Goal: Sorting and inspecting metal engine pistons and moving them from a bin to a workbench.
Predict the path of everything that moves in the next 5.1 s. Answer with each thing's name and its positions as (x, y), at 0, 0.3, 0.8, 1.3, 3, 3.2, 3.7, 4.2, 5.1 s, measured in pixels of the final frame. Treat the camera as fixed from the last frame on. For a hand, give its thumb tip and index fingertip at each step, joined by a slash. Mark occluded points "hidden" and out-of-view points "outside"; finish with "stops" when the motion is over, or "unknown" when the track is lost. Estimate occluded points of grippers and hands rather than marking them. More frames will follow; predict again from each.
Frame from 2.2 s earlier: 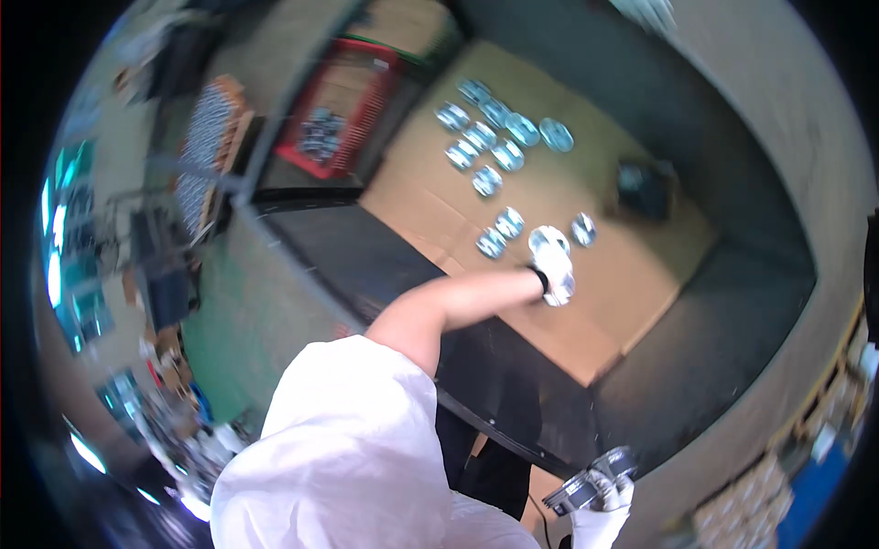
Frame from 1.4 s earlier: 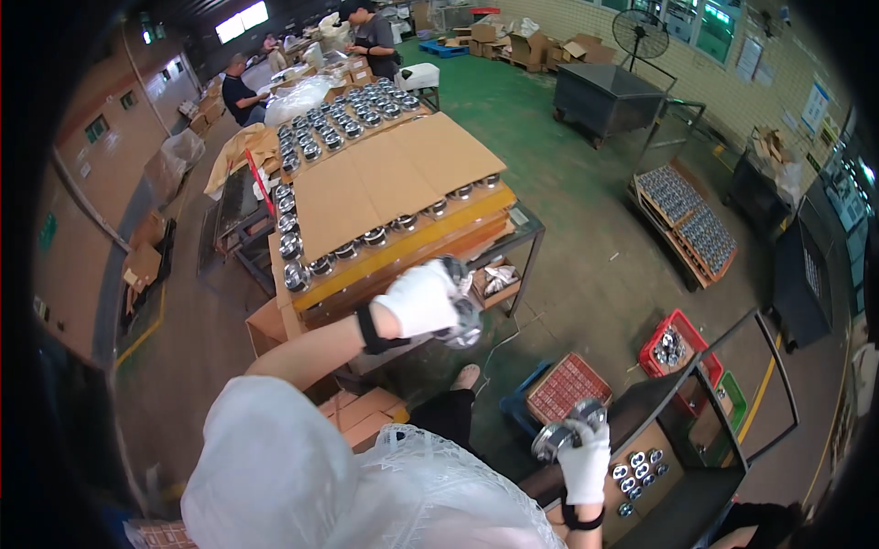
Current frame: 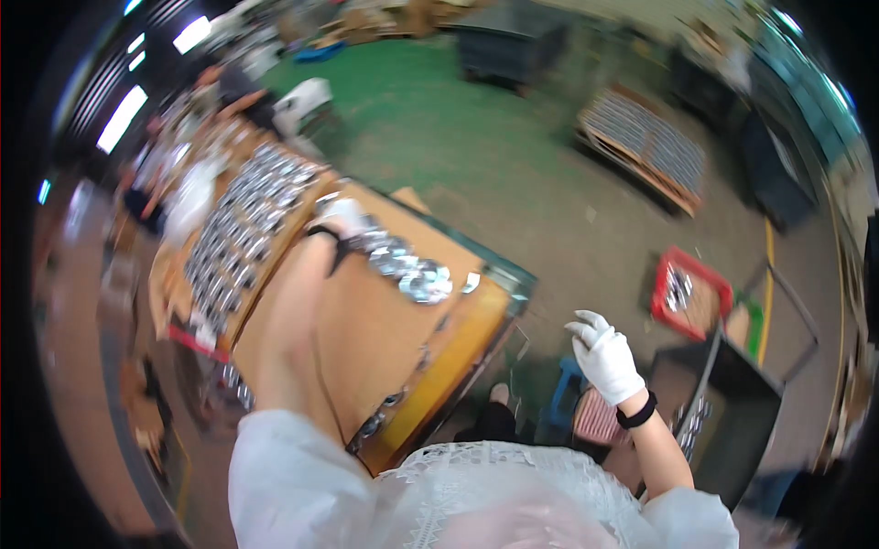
pair of silver pistons: (666, 436) (666, 436) (666, 436) (666, 436) (733, 424) (706, 441) (549, 527) outside (331, 259)
pair of silver pistons: hidden hidden hidden hidden (648, 458) (641, 498) (700, 499) (498, 470) (365, 309)
left hand: (371, 227)/(366, 224) (385, 189)/(388, 173) (700, 429)/(702, 419) (657, 442)/(657, 440) (715, 434)/(724, 430) (692, 454)/(702, 443) (542, 526)/(545, 506) outside/(370, 541) (341, 258)/(332, 254)
right hand: (581, 343)/(576, 333) (636, 458)/(638, 453) outside (637, 515)/(641, 513) (653, 461)/(651, 463) (653, 499)/(646, 505) (696, 493)/(700, 488) (512, 434)/(504, 429) (387, 324)/(379, 317)

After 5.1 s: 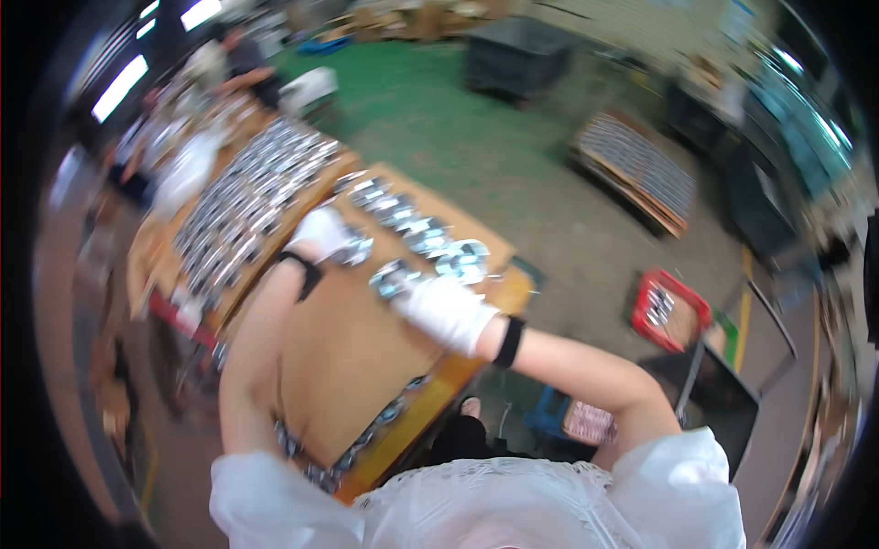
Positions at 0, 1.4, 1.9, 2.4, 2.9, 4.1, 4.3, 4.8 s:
pair of silver pistons: (405, 285) (420, 301) stops
left hand: (350, 241)/(339, 236) (551, 421)/(535, 403) (431, 460)/(459, 443) (531, 511)/(521, 495) (579, 510)/(567, 498) (789, 381)/(788, 367) (719, 396)/(718, 389) (651, 421)/(649, 423)
right hand: (412, 307)/(403, 300) outside/(627, 547) (632, 521)/(641, 512) (639, 519)/(648, 509) (617, 536)/(631, 529) (782, 505)/(785, 501) (728, 452)/(723, 454) (654, 446)/(657, 441)

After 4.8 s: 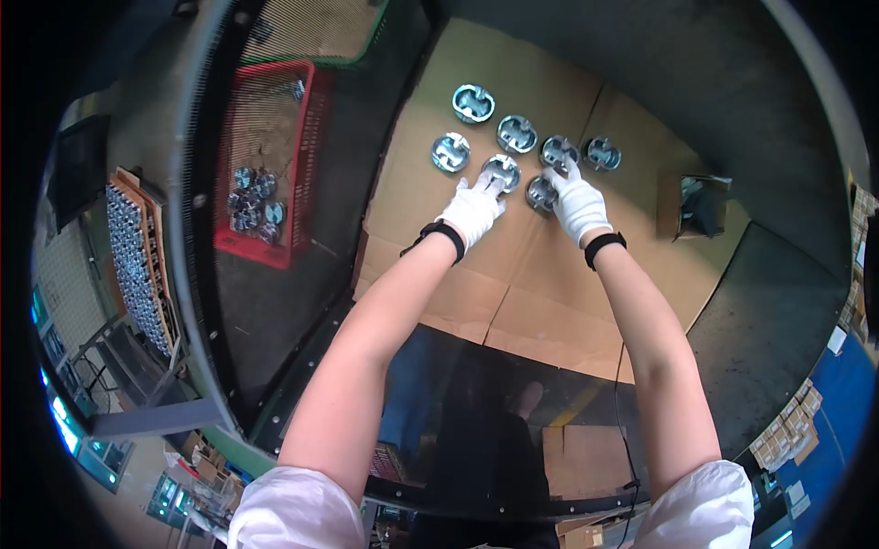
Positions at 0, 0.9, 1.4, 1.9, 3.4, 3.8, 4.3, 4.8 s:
pair of silver pistons: (490, 185) (522, 452) outside outside outside outside stops
pair of silver pistons: (551, 174) (624, 374) (656, 510) outside outside stops
left hand: (492, 212)/(498, 204) (538, 445)/(524, 445) outside outside outside outside unknown
right hand: (562, 195)/(549, 175) (620, 357)/(620, 356) (659, 523)/(646, 517) outside outside outside outside (747, 502)/(774, 487)

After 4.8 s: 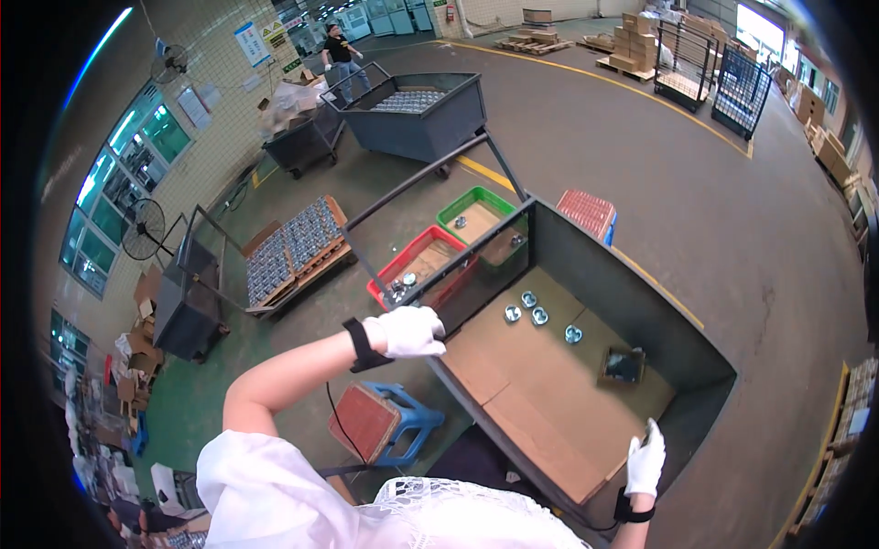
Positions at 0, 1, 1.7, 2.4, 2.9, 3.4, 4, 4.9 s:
pair of silver pistons: (521, 306) (521, 306) (503, 315) (497, 336) (477, 354) (355, 506) outside outside
pair of silver pistons: (556, 325) (556, 325) (553, 341) (525, 350) (584, 400) (480, 410) outside outside
left hand: (442, 351)/(437, 337) (460, 299)/(465, 300) (505, 319)/(505, 318) (498, 344)/(500, 338) (475, 367)/(479, 366) (370, 510)/(367, 509) outside outside
right hand: (634, 442)/(651, 421) (615, 337)/(619, 336) (561, 344)/(561, 343) (522, 354)/(526, 349) (584, 403)/(584, 398) (485, 410)/(472, 406) outside outside

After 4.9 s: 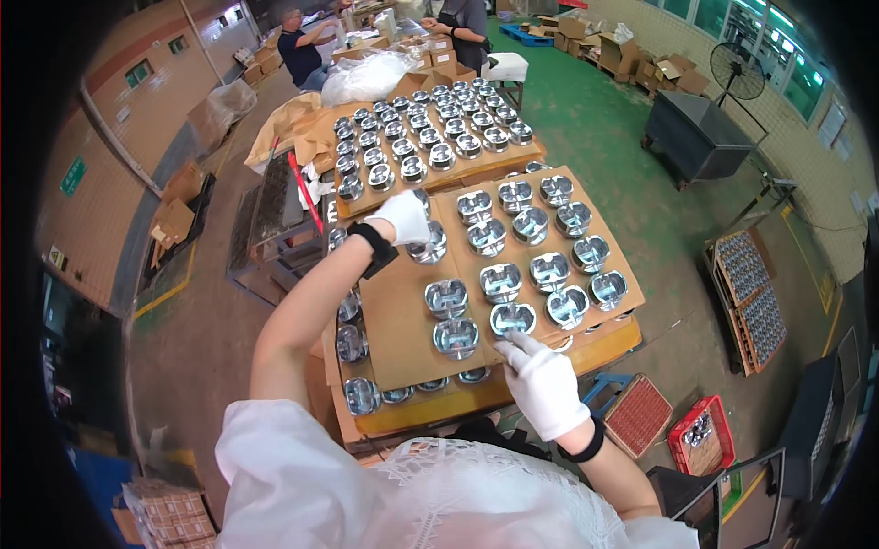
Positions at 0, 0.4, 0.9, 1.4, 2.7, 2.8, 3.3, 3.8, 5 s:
pair of silver pistons: (422, 226) (434, 233) (432, 241) (432, 241) (432, 241) (432, 241) (432, 241) (432, 241) hidden
pair of silver pistons: (450, 318) (450, 318) (451, 315) (452, 312) (464, 331) (464, 331) (464, 331) (464, 331) hidden
left hand: (418, 234)/(412, 228) (443, 256)/(438, 249) (450, 323)/(461, 314) (442, 327)/(455, 308) (672, 499)/(672, 481) (678, 496)/(679, 479) (706, 431)/(700, 416) (728, 335)/(716, 331) (719, 281)/(710, 276)
right hand: (511, 360)/(503, 347) (536, 325)/(527, 304) (502, 295)/(500, 285) (536, 383)/(536, 368) (672, 544)/(677, 535) (679, 540)/(684, 531) (714, 474)/(720, 464) (753, 384)/(755, 373) (774, 303)/(774, 294)

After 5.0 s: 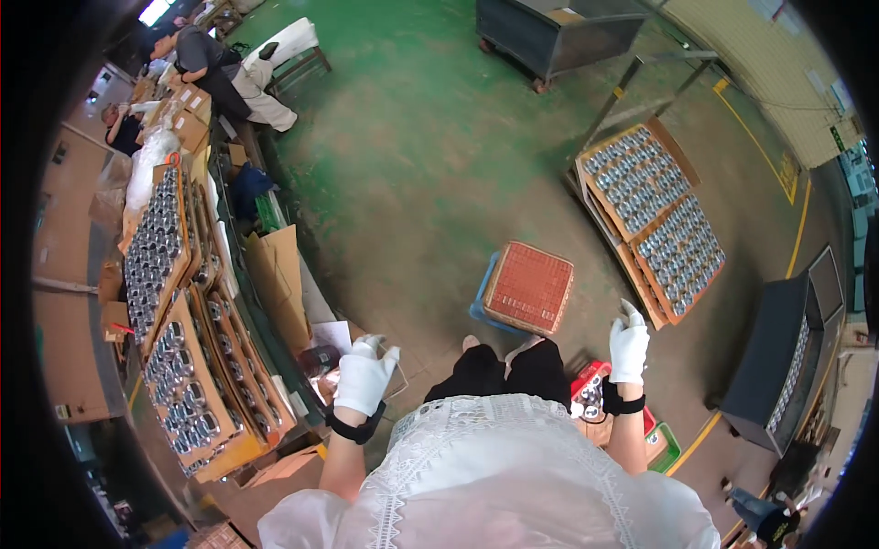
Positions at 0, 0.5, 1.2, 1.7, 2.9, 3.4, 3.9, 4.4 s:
left hand: (400, 352)/(386, 343) (416, 247)/(406, 240) (458, 122)/(457, 117) (526, 112)/(525, 107) (470, 79)/(457, 81) (382, 85)/(372, 99) (449, 105)/(459, 120) (440, 100)/(449, 115)
right hand: (621, 320)/(624, 301) (591, 216)/(591, 205) (598, 176)/(617, 167) (704, 144)/(716, 136) (563, 139)/(561, 140) (475, 71)/(471, 74) (402, 92)/(401, 99) (384, 86)/(382, 93)

